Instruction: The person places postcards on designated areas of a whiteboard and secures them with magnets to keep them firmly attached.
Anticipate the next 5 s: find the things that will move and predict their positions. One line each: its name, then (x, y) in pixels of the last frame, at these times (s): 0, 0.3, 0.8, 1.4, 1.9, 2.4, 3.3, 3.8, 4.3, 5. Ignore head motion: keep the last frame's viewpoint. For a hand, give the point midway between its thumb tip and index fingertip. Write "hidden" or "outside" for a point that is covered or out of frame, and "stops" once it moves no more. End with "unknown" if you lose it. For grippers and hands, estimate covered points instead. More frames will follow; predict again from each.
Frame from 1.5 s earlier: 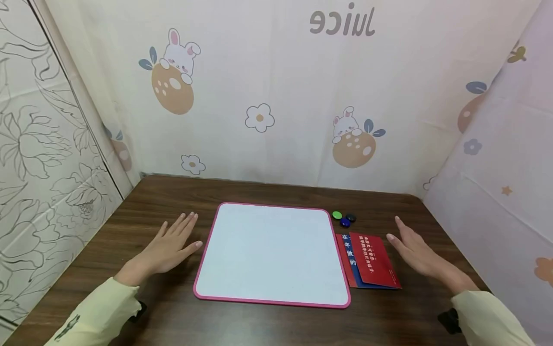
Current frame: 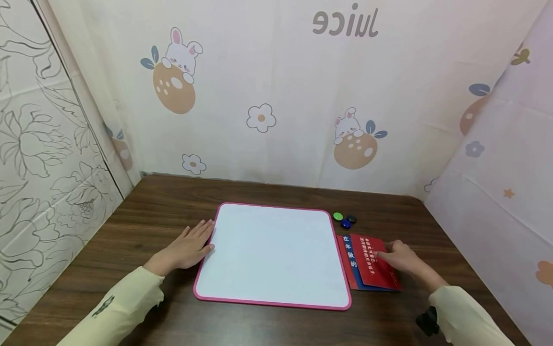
red postcard with white text: (374, 260) (374, 261) (374, 261) (375, 262) (375, 261) (373, 259) (370, 256) (358, 254) (348, 254) (336, 252)

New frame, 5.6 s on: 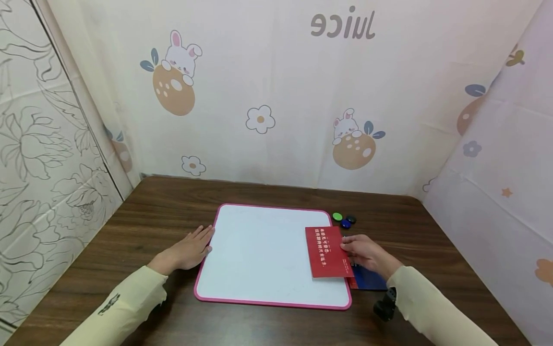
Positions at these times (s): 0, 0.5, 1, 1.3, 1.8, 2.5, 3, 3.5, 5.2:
right hand: (350, 245) (348, 246) (344, 248) (343, 248) (343, 250) (342, 251) (344, 250) (347, 240) (367, 217)

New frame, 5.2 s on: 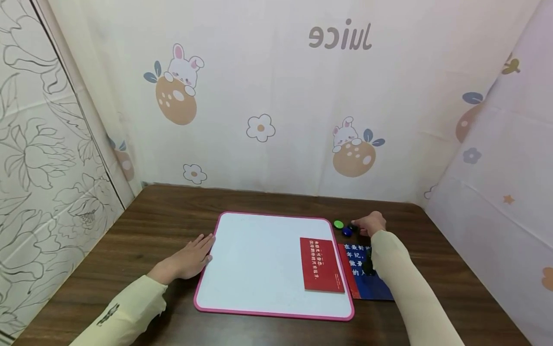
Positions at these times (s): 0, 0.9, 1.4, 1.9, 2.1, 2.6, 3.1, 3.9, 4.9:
black round magnet: (353, 227) (353, 226) (354, 224) (352, 223) (351, 223) (347, 225) (338, 226) (323, 233) (317, 238)
right hand: (368, 224) (368, 223) (368, 221) (362, 219) (361, 219) (358, 221) (350, 224) (334, 229) (327, 235)

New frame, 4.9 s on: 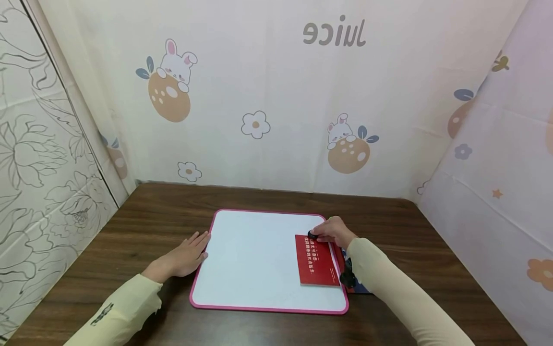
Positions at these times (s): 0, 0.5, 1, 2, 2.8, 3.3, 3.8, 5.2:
blue postcard with white text: (354, 271) (354, 271) (354, 271) (354, 271) (354, 271) (354, 271) (354, 271) (371, 271)
right hand: (322, 232) (321, 232) (322, 232) (339, 230) (365, 243) (382, 249) (386, 256) (385, 258)

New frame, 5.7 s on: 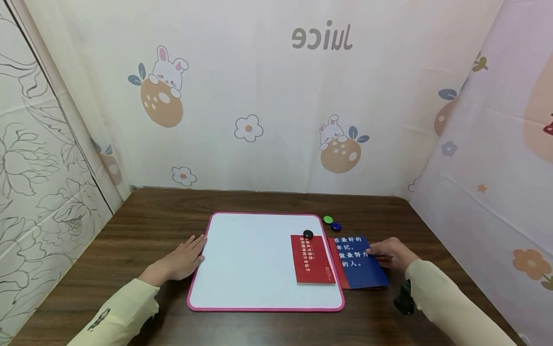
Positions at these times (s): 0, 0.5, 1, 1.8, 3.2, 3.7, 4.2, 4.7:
blue postcard with white text: (360, 261) (363, 262) (362, 259) (351, 254) (318, 249) (312, 249) (305, 249) (296, 249)
right hand: (381, 253) (384, 249) (382, 248) (369, 244) (338, 239) (332, 238) (325, 238) (317, 237)

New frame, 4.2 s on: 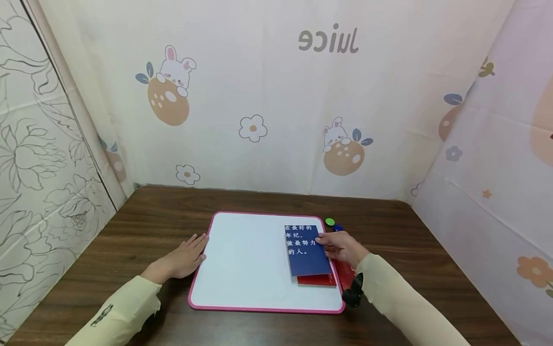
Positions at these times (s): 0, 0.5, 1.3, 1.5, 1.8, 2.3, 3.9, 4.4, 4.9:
blue postcard with white text: (307, 250) (298, 249) (285, 249) (281, 250) (277, 250) (274, 252) (276, 256) stops
right hand: (327, 240) (319, 238) (307, 238) (303, 238) (299, 238) (296, 240) (297, 246) stops

